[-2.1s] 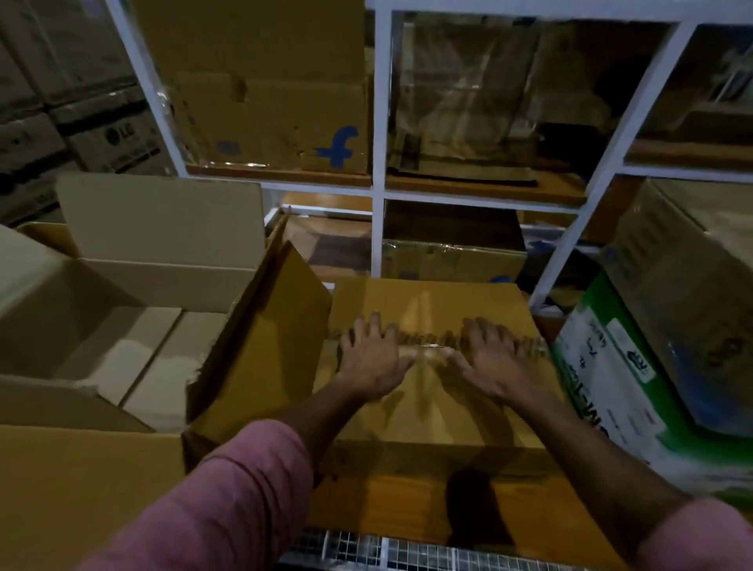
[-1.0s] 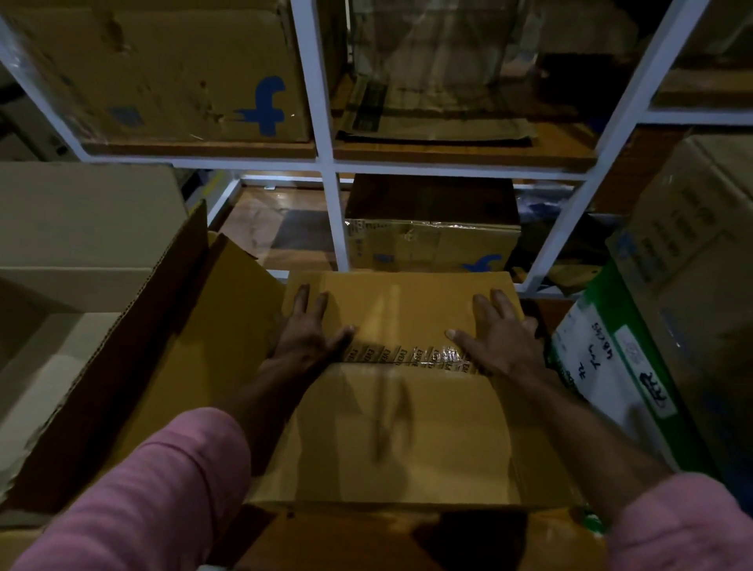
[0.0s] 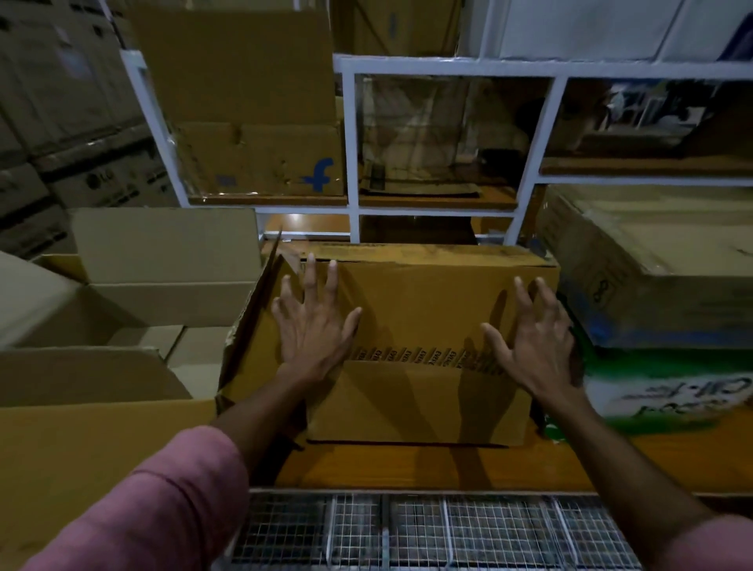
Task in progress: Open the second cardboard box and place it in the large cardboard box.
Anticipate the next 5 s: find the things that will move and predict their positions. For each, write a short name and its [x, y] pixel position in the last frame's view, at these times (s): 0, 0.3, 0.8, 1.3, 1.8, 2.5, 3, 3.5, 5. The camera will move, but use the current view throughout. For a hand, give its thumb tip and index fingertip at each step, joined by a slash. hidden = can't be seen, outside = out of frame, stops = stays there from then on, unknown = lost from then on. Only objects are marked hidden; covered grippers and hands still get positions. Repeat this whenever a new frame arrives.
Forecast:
yellow-brown Eveready cardboard box: [421, 347] [419, 356] [427, 355] [427, 350] [419, 337] [400, 360] [406, 353] [408, 353] [410, 376]
left hand: [361, 310]/[330, 261] [361, 296]/[345, 277] [359, 282]/[327, 265] [368, 273]/[337, 260] [374, 313]/[336, 291] [376, 407]/[371, 378] [392, 389]/[384, 374] [392, 381]/[382, 364] [413, 426]/[426, 391]
right hand: [482, 326]/[516, 280] [497, 303]/[513, 281] [488, 276]/[511, 274] [473, 261]/[493, 261] [474, 323]/[494, 307] [400, 404]/[396, 391] [439, 361]/[466, 333] [458, 367]/[486, 352] [431, 434]/[431, 419]

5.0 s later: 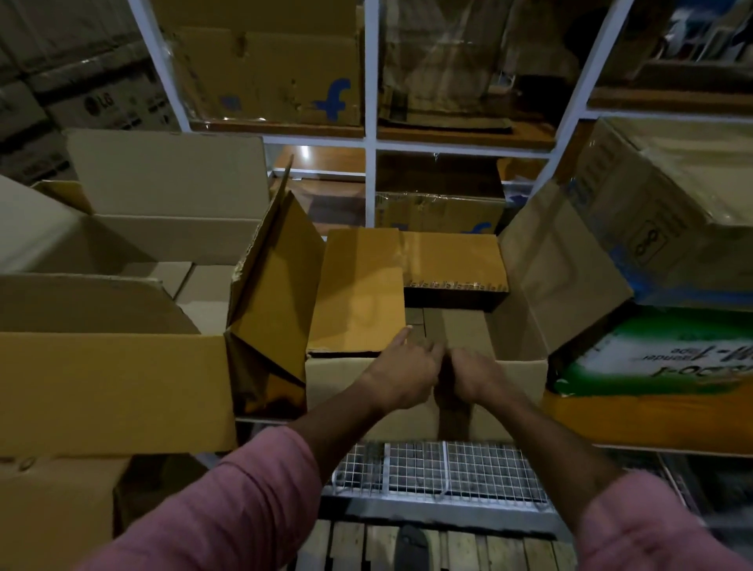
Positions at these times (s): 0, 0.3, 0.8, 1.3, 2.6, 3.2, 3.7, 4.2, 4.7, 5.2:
yellow-brown Eveready cardboard box: [424, 324] [423, 322] [424, 323] [421, 322] [419, 303] [413, 301] [416, 309] [412, 316] [421, 309] [426, 302]
left hand: [424, 373]/[440, 339] [448, 364]/[443, 338] [451, 370]/[446, 336] [401, 347]/[373, 322] [408, 274]/[391, 243] [403, 266]/[386, 235] [396, 331]/[378, 304] [372, 384]/[343, 347] [377, 381]/[345, 364] [370, 366]/[341, 346]
right hand: [441, 381]/[442, 367] [448, 370]/[447, 364] [449, 379]/[443, 372] [431, 377]/[435, 368] [416, 257]/[427, 219] [416, 254]/[425, 229] [440, 320]/[447, 301] [483, 392]/[509, 353] [482, 387]/[503, 354] [494, 379]/[525, 367]

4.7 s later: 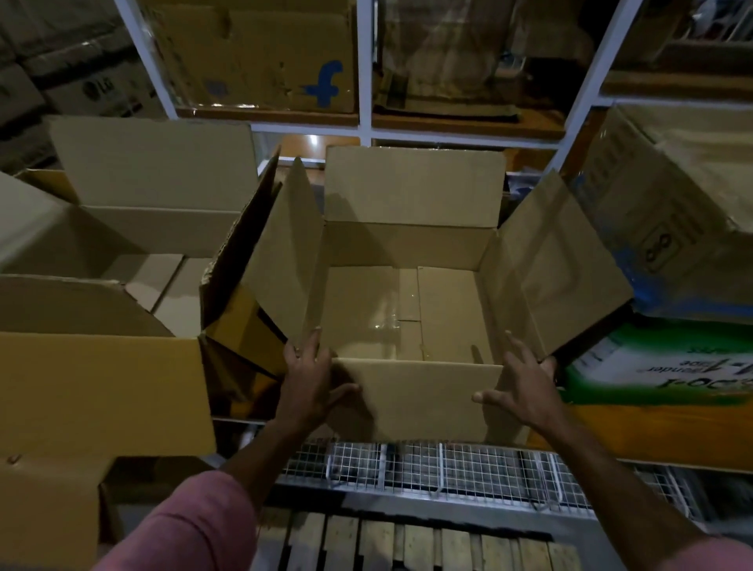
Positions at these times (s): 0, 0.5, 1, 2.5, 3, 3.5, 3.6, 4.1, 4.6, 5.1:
yellow-brown Eveready cardboard box: [412, 312] [416, 306] [424, 308] outside outside [7, 183] [6, 184] [19, 203] [30, 233] outside
left hand: [362, 387]/[331, 368] [353, 373]/[324, 351] [325, 389]/[280, 368] outside outside outside outside outside outside outside
right hand: [474, 396]/[498, 361] [486, 390]/[520, 378] [536, 438]/[604, 442] [31, 168]/[109, 123] [44, 219]/[111, 187] [51, 186]/[120, 174] [53, 178]/[123, 167] [45, 165]/[124, 198] [65, 251]/[134, 263] outside/[70, 263]

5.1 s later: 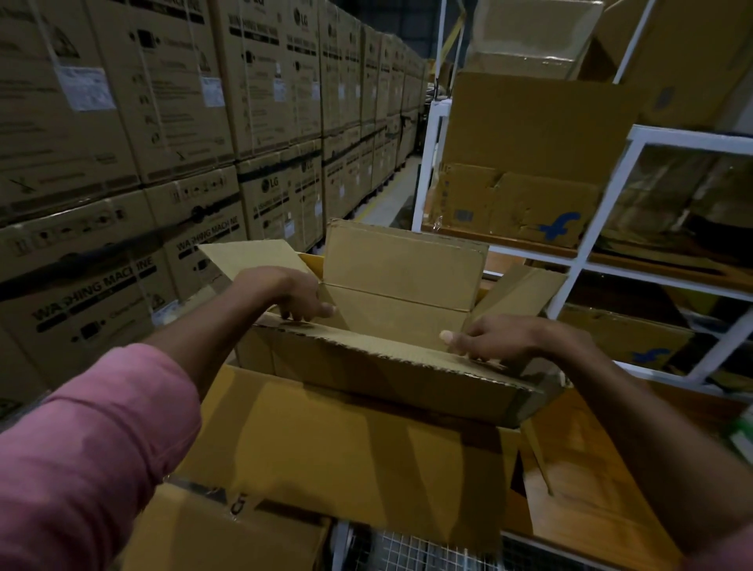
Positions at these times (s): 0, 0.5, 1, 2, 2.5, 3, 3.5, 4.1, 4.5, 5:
yellow-brown Eveready cardboard box: [394, 320] [393, 324] [395, 317] [392, 334] [399, 323] [396, 338] [388, 361] [382, 381] [387, 371] [388, 360]
left hand: [335, 307]/[310, 320] [342, 314]/[331, 314] [363, 294]/[357, 280] [384, 262]/[389, 229] [385, 224]/[386, 217] [384, 259]/[383, 240] [367, 338]/[361, 321] [352, 378]/[332, 378] [377, 315]/[370, 316] [390, 287]/[393, 259]
right hand: [440, 332]/[455, 350] [402, 338]/[405, 348] [422, 303]/[426, 305] [434, 256]/[437, 242] [435, 230]/[442, 225] [452, 258]/[444, 248] [403, 359]/[403, 340] [410, 407]/[404, 367] [399, 323]/[399, 325] [410, 278]/[409, 266]

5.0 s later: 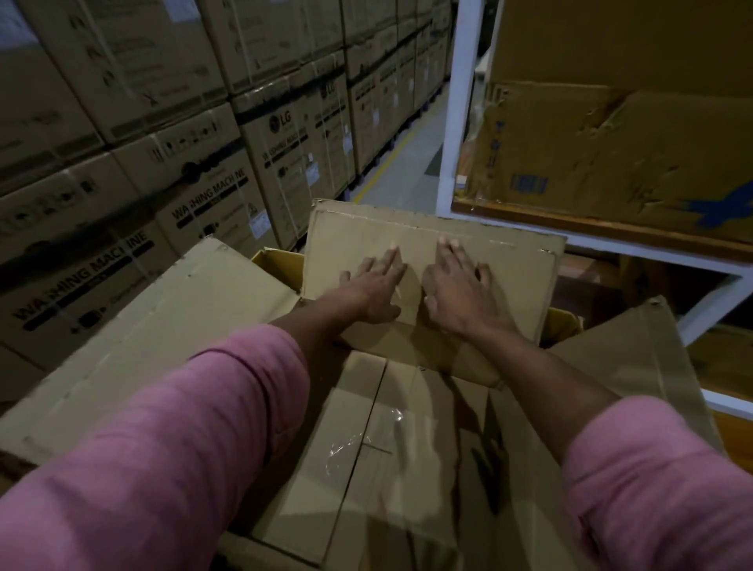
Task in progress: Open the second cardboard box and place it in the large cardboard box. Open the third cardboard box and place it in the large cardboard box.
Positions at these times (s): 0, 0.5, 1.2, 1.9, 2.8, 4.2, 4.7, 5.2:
yellow-brown Eveready cardboard box: [394, 418] [384, 425] [413, 351] stops
left hand: [396, 312]/[404, 260] [393, 312]/[394, 274] [382, 411]/[378, 356] outside unknown
right hand: [429, 297]/[429, 273] [430, 299]/[431, 282] [428, 399]/[424, 376] outside unknown

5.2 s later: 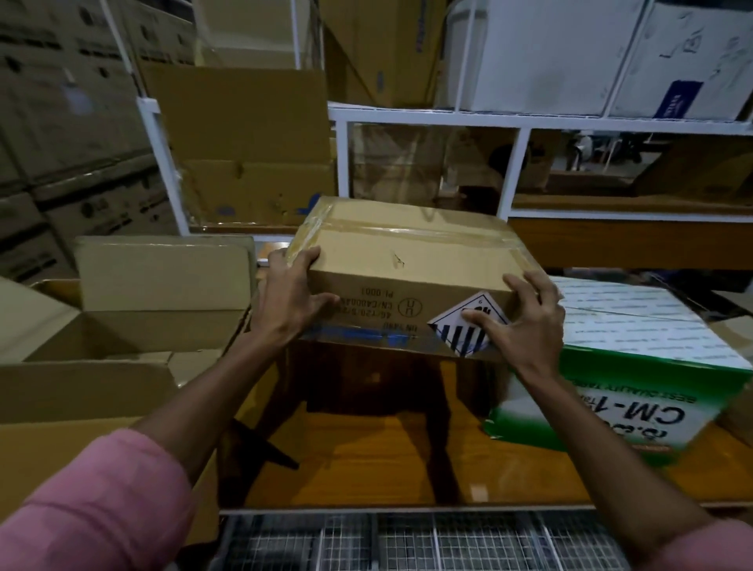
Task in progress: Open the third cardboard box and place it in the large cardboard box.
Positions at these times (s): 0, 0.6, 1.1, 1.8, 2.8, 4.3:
tan cardboard box with hazard label: [412, 277] [434, 333] [451, 331] [453, 327] [449, 313] [444, 381]
left hand: [338, 298]/[314, 247] [377, 358]/[355, 318] [393, 367]/[369, 329] [404, 308]/[372, 298] [394, 291]/[356, 237] [393, 399]/[377, 382]
right hand: [466, 312]/[506, 276] [483, 369]/[513, 337] [490, 372]/[520, 347] [497, 316]/[515, 311] [489, 312]/[542, 261] [507, 402]/[525, 386]

